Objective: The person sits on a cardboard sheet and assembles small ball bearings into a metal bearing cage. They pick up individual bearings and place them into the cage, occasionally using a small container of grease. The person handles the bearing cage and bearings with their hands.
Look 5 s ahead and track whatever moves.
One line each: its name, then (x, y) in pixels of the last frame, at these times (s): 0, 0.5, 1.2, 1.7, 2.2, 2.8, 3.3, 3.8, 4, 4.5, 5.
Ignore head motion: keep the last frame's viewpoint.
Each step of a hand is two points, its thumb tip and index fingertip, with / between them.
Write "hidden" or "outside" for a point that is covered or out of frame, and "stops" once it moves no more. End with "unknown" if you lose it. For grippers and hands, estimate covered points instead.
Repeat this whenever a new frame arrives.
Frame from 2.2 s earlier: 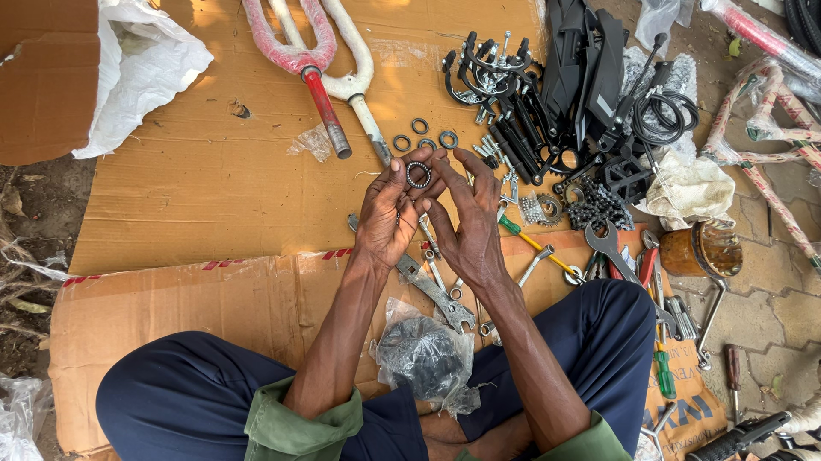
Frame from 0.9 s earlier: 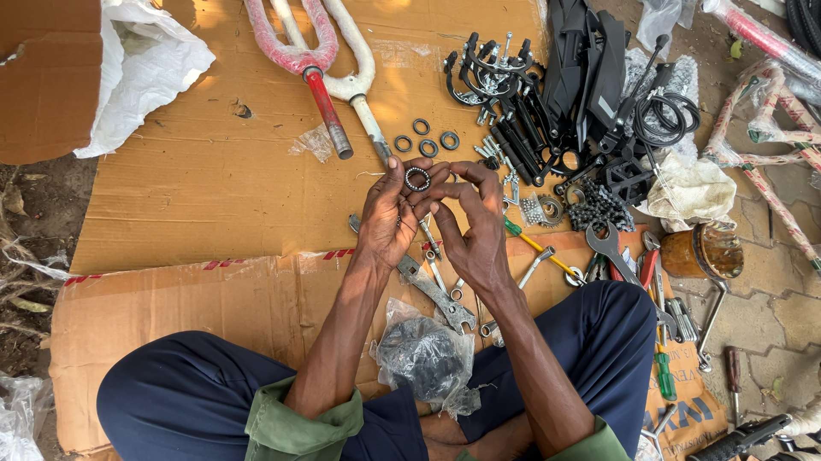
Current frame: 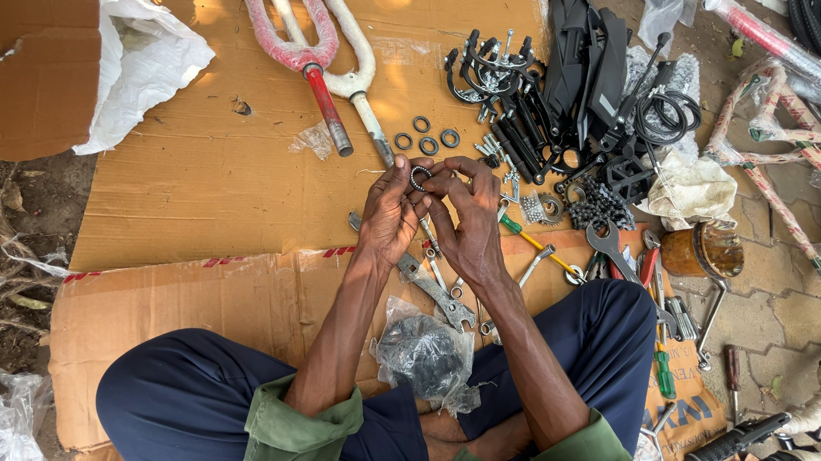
left hand: (399, 158)/(427, 166) (397, 157)/(427, 163) (412, 169)/(440, 159) (405, 164)/(438, 168) (407, 169)/(431, 165) (386, 159)/(428, 158) (391, 162)/(426, 154) (400, 165)/(431, 153) (400, 164)/(430, 153) (391, 161)/(423, 156) (391, 161)/(424, 158)
right hand: (428, 201)/(428, 184) (428, 208)/(434, 169) (417, 207)/(443, 152) (428, 198)/(429, 185) (425, 202)/(427, 169) (405, 234)/(405, 206) (404, 221)/(405, 208) (450, 201)/(442, 162) (451, 201)/(441, 162) (412, 216)/(417, 195) (404, 221)/(406, 208)

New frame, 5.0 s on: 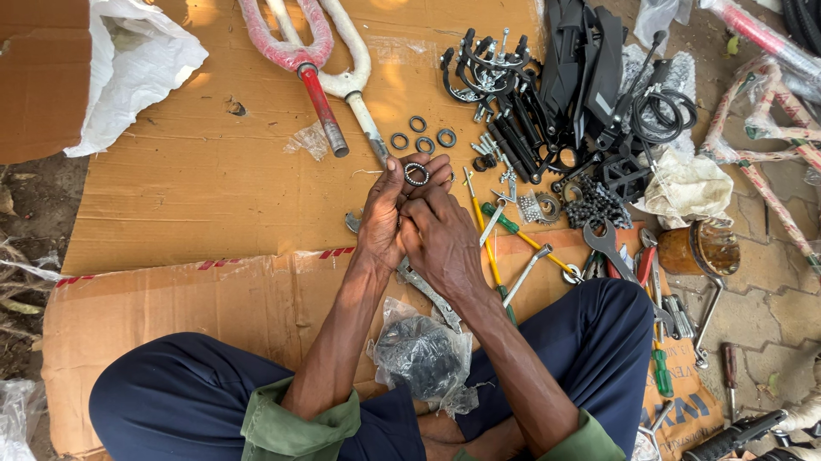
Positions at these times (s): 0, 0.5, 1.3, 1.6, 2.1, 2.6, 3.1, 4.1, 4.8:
metal bearing cage ring with balls: (416, 173) (414, 175) (414, 173) (413, 172) (412, 179) (406, 171) (433, 159) (424, 149) (432, 157)
bunch of small steel balls: hidden hidden (397, 217) (395, 217) (393, 217) (391, 218) (413, 213) (413, 209) (420, 215)
left hand: (390, 162)/(424, 158) (390, 162)/(420, 160) (399, 168)/(418, 156) (388, 162)/(422, 164) (387, 159)/(421, 163) (381, 159)/(419, 164) (404, 146)/(442, 146) (383, 140)/(434, 129) (396, 146)/(441, 137)
right hand: (404, 222)/(405, 208) (403, 225)/(405, 213) (654, 228)/(701, 215) (697, 273)/(717, 263) (690, 264)/(706, 260) (701, 262)/(720, 260) (528, 250)/(512, 183) (443, 225)/(466, 186) (428, 221)/(453, 183)

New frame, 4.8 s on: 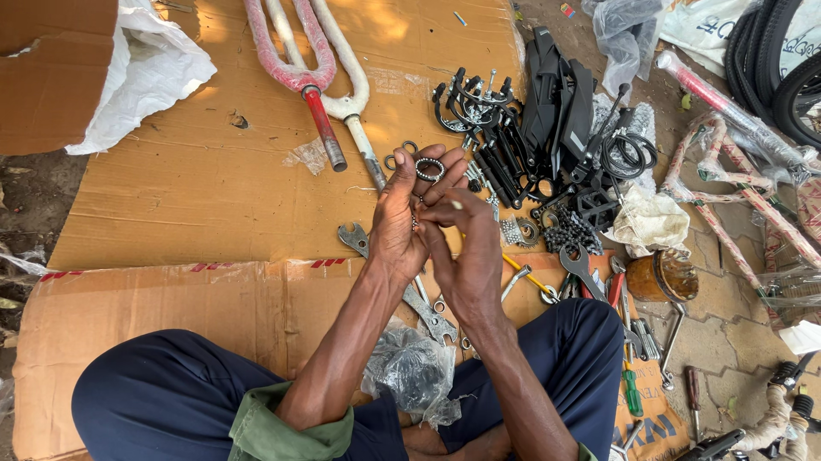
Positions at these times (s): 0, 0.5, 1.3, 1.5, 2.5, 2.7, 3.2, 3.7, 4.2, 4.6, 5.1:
metal bearing cage ring with balls: (428, 169) (442, 176) (441, 178) (437, 177) (441, 185) (440, 185) (489, 170) (439, 192) stops
bunch of small steel balls: (414, 223) hidden hidden hidden hidden hidden (384, 210) hidden hidden hidden hidden
left hand: (396, 155)/(437, 152) (417, 162)/(450, 160) (417, 163)/(448, 163) (415, 164)/(445, 163) (419, 170)/(448, 168) (422, 172)/(441, 176) (396, 186)/(419, 154) (422, 192)/(438, 187) stops
right hand: (422, 228)/(449, 192) (455, 191)/(499, 149) (441, 223)/(474, 173) (448, 231)/(475, 187) (435, 211)/(487, 132) (435, 206)/(471, 123) (489, 188)/(538, 137) (437, 211)/(472, 140) (435, 212)/(468, 136) (433, 218)/(473, 136) (435, 214)/(465, 139)

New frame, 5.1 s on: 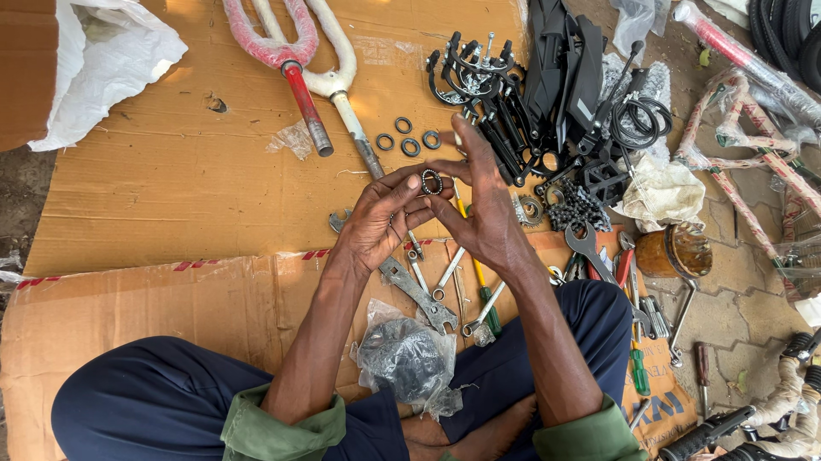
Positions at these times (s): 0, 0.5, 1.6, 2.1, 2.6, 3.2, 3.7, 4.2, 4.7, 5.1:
left hand: (414, 181)/(433, 170) (408, 177)/(417, 155) (407, 172)/(420, 158) (406, 172)/(420, 157) (413, 181)/(419, 158) (418, 185)/(424, 163) (419, 186)/(426, 165) (413, 181)/(421, 162) (404, 173)/(420, 160) (400, 168)/(426, 161)
right hand: (428, 204)/(457, 121) (418, 226)/(428, 170) (449, 234)/(457, 174) (410, 251)/(417, 193) (435, 221)/(442, 180) (436, 198)/(457, 154) (433, 198)/(453, 144) (428, 237)/(433, 184) (429, 243)/(426, 200) (450, 221)/(508, 162)

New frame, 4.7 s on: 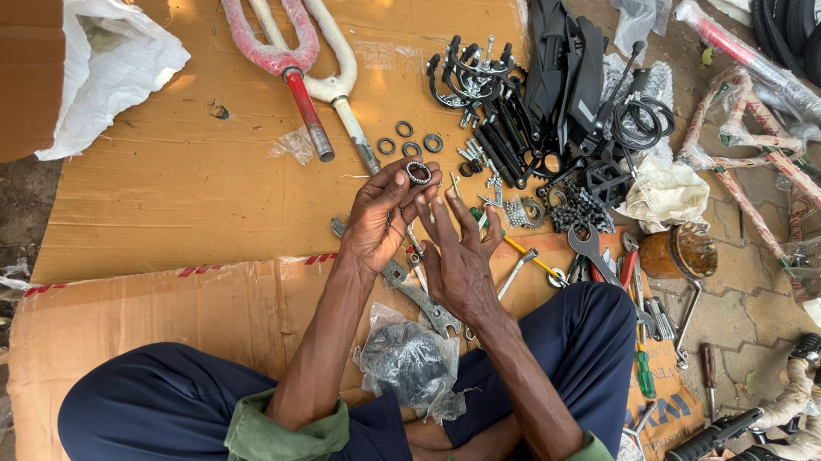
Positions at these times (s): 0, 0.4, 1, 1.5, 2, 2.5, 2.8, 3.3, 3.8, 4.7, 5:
metal bearing cage ring with balls: (417, 173) (419, 173) (410, 173) (414, 174) (414, 177) (434, 199) (460, 162) (440, 131) (424, 126) hidden hidden
bunch of small steel balls: hidden (388, 220) (385, 217) (386, 218) (387, 219) (377, 212) (372, 208) (363, 202) (358, 199) stops
left hand: (401, 176)/(417, 163) (397, 171)/(423, 164) (389, 167)/(419, 163) (390, 168)/(417, 167) (393, 168)/(418, 167) (420, 187)/(437, 183) (396, 186)/(399, 148) (376, 188)/(388, 146) (369, 181)/(384, 144) (364, 190)/(369, 138) (373, 174)/(374, 136)
right hand: (427, 246)/(423, 202) (447, 223)/(504, 164) (429, 230)/(472, 171) (436, 235)/(451, 186) (435, 233)/(428, 192) (422, 222)/(427, 159) (463, 164)/(489, 120) (435, 138)/(463, 106) (423, 139)/(447, 100) (433, 209)/(410, 163) (417, 203)/(414, 151)

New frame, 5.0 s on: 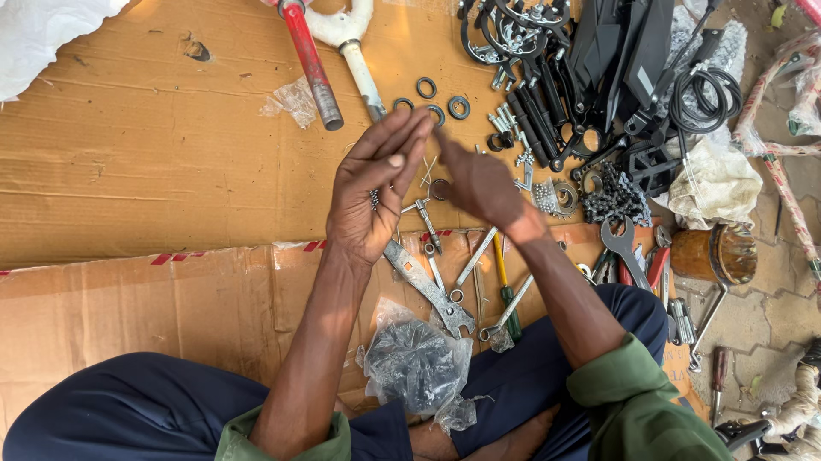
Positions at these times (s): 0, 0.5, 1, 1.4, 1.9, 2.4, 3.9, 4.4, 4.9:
thin metal ring: (456, 156) (454, 154) (456, 125) hidden hidden hidden hidden hidden hidden
dark metal bearing race ring: (434, 115) (434, 115) (434, 115) (434, 115) (435, 115) (432, 118) (446, 123) (445, 129) hidden
left hand: (400, 166)/(405, 115) (388, 181)/(392, 114) (355, 149)/(387, 119) (359, 151)/(387, 120) (358, 149)/(386, 120) (358, 150)/(388, 121) (357, 147)/(383, 123) (356, 148)/(384, 125) (360, 135)/(386, 124)
right hand: (439, 192)/(442, 129) (449, 161)/(472, 107) (469, 119)/(477, 100) (447, 112)/(487, 78) (431, 121)/(468, 80) (432, 121)/(471, 77) (457, 114)/(492, 54) (456, 121)/(487, 80) (419, 97)/(458, 36)

